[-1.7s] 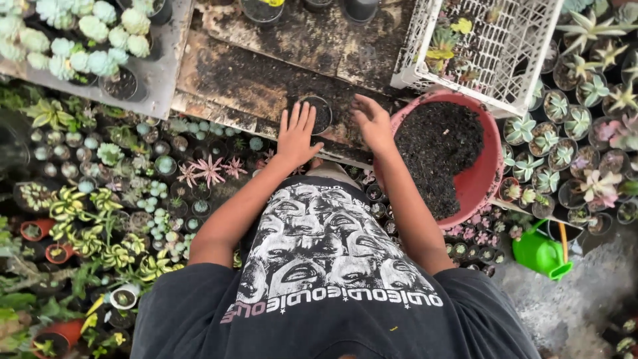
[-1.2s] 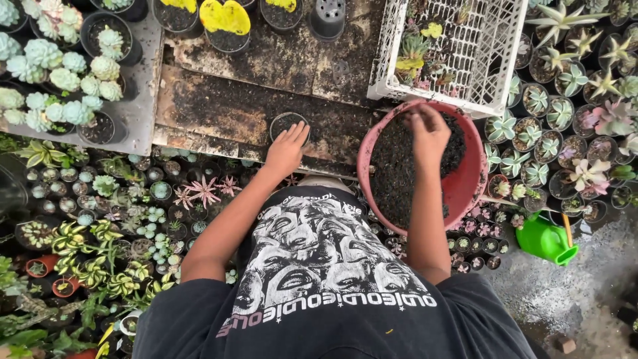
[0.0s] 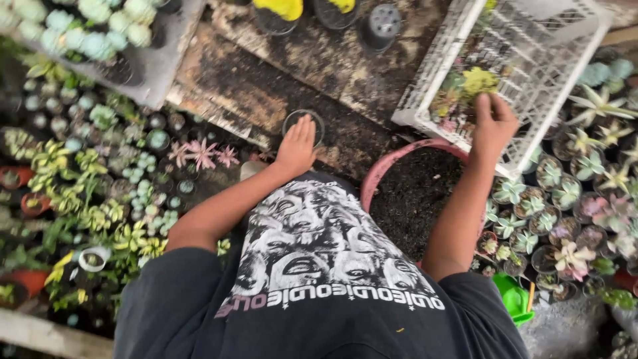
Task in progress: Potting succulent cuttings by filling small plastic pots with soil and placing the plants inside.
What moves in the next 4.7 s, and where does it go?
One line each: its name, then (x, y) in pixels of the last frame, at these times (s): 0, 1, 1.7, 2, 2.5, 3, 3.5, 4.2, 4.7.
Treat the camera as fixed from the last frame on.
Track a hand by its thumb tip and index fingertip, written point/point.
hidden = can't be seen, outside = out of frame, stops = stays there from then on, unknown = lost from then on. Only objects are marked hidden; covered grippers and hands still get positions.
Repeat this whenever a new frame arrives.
yellow-green leaf cutting: (477, 83) (294, 134) (295, 133) (292, 135) (295, 136) (293, 133) (297, 135) (308, 139) (307, 138)
left hand: (319, 151)/(314, 124) (291, 136)/(284, 127) (290, 141)/(286, 137) (289, 141)/(285, 136) (293, 140)/(291, 135) (291, 141)/(287, 136) (297, 141)/(287, 134) (302, 137)/(300, 134) (302, 138)/(299, 135)
right hand: (479, 97)/(479, 100) (303, 138)/(304, 135) (301, 140)/(302, 134) (299, 139)/(300, 133) (300, 140)/(301, 135) (301, 138)/(303, 132) (304, 140)/(303, 131) (409, 171)/(422, 164) (381, 177)/(388, 171)

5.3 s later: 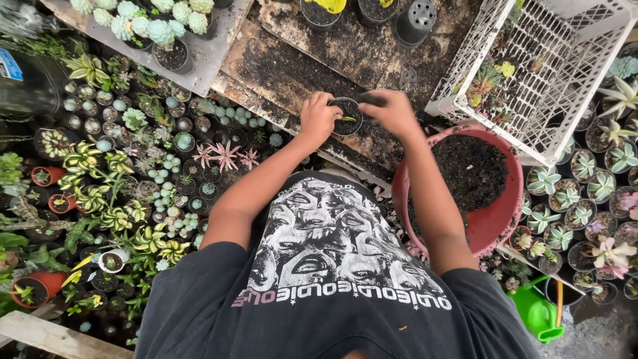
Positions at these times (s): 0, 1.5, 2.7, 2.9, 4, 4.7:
small black plastic pot: (344, 116) (340, 117) (360, 81) (369, 47) (360, 35) (360, 35)
yellow-green leaf cutting: (346, 119) (339, 115) (360, 79) (368, 47) (359, 33) (359, 33)
left hand: (342, 114)/(340, 115) (335, 117)/(339, 102) (300, 114)/(294, 111) (274, 134)/(269, 132) (365, 65)/(372, 42) (346, 122)/(340, 93)
right hand: (358, 111)/(364, 100) (344, 119)/(346, 87) (369, 94)/(374, 91) (374, 61)/(380, 59) (379, 78)/(368, 73) (412, 17)/outside

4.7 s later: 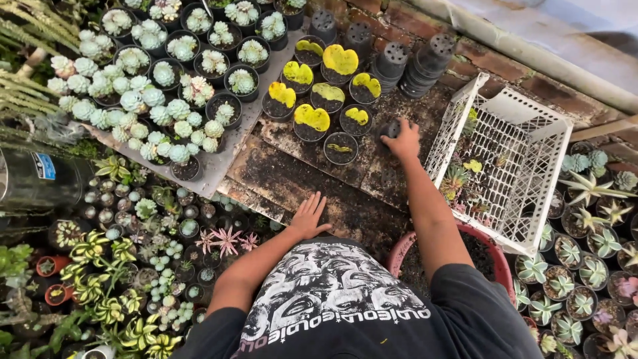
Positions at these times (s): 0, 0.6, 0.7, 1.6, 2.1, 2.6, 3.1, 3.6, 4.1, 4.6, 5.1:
small black plastic pot: (391, 131) (384, 204) (381, 213) (343, 231) (334, 220) (332, 232) (338, 235) (340, 238) (340, 226) (337, 216) (336, 217)
left hand: (332, 224)/(326, 197) (341, 226)/(331, 201) (341, 223)/(334, 204) (328, 228)/(331, 219) (325, 234)/(317, 227) (320, 239)/(315, 231) (327, 247)/(321, 232) (328, 247)/(323, 232) (339, 245)/(328, 218) (325, 234)/(333, 229) (335, 237)/(335, 233)
right hand: (383, 138)/(398, 119) (406, 204)/(394, 208) (402, 211)/(379, 207) (402, 248)/(415, 241) (401, 253)/(409, 242) (425, 258)/(436, 252) (340, 235)/(349, 225) (353, 245)/(350, 228) (431, 241)/(466, 243) (407, 250)/(423, 239) (403, 258)/(419, 248)

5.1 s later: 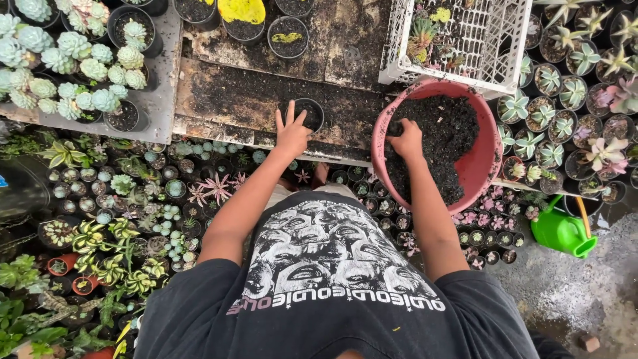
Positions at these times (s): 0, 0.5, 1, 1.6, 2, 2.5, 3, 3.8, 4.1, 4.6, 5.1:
red plastic basin of soil: (437, 148) (437, 148) (437, 149) (423, 147) (403, 136) stops
left hand: (311, 137)/(310, 133) (320, 143)/(309, 119) (393, 150)/(377, 138) (373, 152)/(364, 149) (348, 142)/(338, 140) (344, 142)/(333, 138) (341, 146)/(331, 142) stops
right hand: (387, 138)/(400, 123) (424, 113)/(438, 116) (455, 154)/(465, 160) (414, 175)/(436, 156) (381, 193)/(406, 164) (384, 117)/(398, 114) (357, 167)/(369, 135) (381, 161)/(379, 140) (395, 124)/(401, 123) (383, 102)/(388, 97) (360, 174)/(357, 153)

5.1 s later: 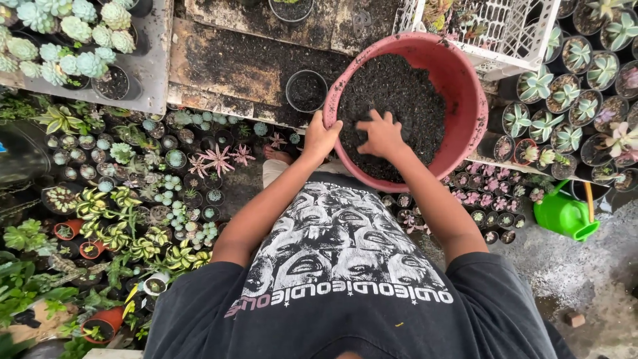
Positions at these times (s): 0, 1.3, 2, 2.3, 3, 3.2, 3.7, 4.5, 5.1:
small black plastic pot: (306, 91) (306, 91) (312, 100) (315, 102) (312, 102) (311, 100) (315, 95) stops
red plastic basin of soil: (406, 112) (449, 128) stops
left hand: (342, 122)/(331, 118) (407, 127)/(387, 114) (295, 102)/(293, 88) (299, 106)/(295, 95) (293, 101)/(288, 92) (295, 97)/(296, 85) (329, 114)/(320, 89) (356, 111)/(359, 101) (337, 121)/(329, 89)
right hand: (360, 150)/(358, 127) (416, 116)/(448, 105) (460, 111)/(454, 107) (466, 110)/(454, 107) (337, 71)/(329, 67) (316, 78)/(315, 71) (333, 90)/(329, 74) (426, 121)/(430, 114) (429, 124)/(433, 115)

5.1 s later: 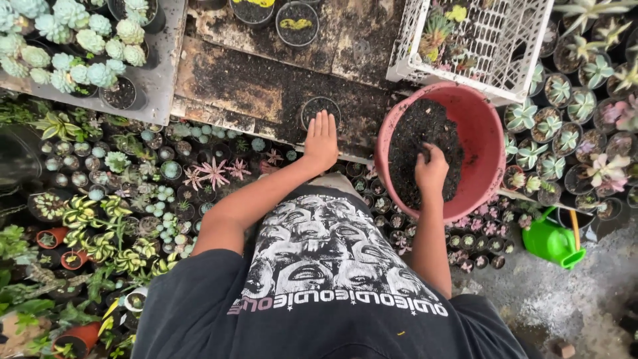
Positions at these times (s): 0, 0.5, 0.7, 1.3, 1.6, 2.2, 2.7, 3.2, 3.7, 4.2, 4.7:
small black plastic pot: (320, 115) (315, 113) (316, 110) (316, 106) (311, 108) (298, 106) (290, 102) (276, 103) (277, 102) (272, 110) (269, 107)
yellow-green heart-shaped leaf cutting: hidden hidden hidden (504, 7) (482, 9) (462, 48) (330, 83) (309, 92) (284, 95) (268, 98) (270, 100)
left hand: (336, 143)/(330, 113) (318, 138)/(319, 110) (339, 130)/(317, 106) (336, 121)/(320, 97) (326, 118)/(314, 97) (306, 126)/(306, 107) (309, 122)/(297, 101) (298, 125)/(276, 104) (290, 124)/(279, 103) (269, 103)/(260, 95) (265, 108)/(257, 105)
right hand: (423, 150)/(426, 142) (454, 54)/(456, 49) (434, 57)/(439, 58) (507, 14)/(505, 19) (487, 23)/(489, 21) (459, 67)/(467, 53) (334, 92)/(336, 85) (314, 100)/(316, 93) (291, 95)/(292, 91) (276, 101)/(277, 95) (279, 104)/(279, 95)

